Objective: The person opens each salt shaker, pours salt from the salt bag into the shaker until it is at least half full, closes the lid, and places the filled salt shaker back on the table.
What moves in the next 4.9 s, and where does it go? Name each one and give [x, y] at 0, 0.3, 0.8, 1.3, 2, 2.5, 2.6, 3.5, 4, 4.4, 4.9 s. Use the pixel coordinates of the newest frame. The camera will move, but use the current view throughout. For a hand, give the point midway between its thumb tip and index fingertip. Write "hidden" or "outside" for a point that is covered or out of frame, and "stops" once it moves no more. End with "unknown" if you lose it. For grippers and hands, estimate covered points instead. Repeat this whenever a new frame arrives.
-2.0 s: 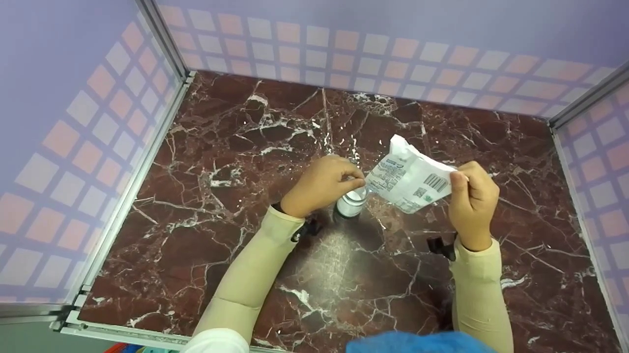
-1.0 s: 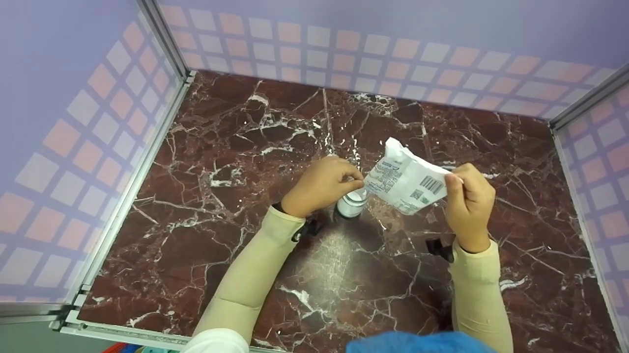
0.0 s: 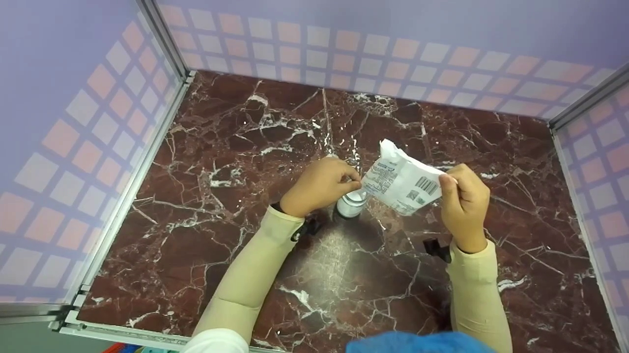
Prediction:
right hand: [440, 179] [440, 180] [439, 180] [439, 180] [441, 177] [441, 171] stops

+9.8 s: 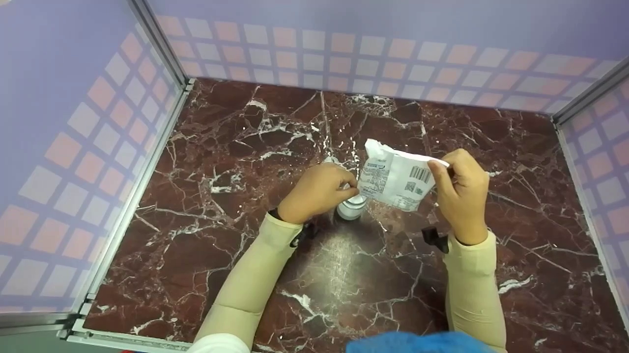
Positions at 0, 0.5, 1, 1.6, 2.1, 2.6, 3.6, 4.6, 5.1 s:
white plastic salt bag: [395, 176] [396, 175] [396, 173] [394, 175] [391, 175] [390, 176] [390, 174] [409, 186] [430, 204]
left hand: [355, 187] [355, 184] [356, 181] [356, 181] [354, 183] [354, 184] [350, 183] [361, 184] [396, 189]
right hand: [431, 163] [435, 163] [434, 164] [431, 165] [426, 166] [425, 166] [427, 163] [449, 190] [462, 217]

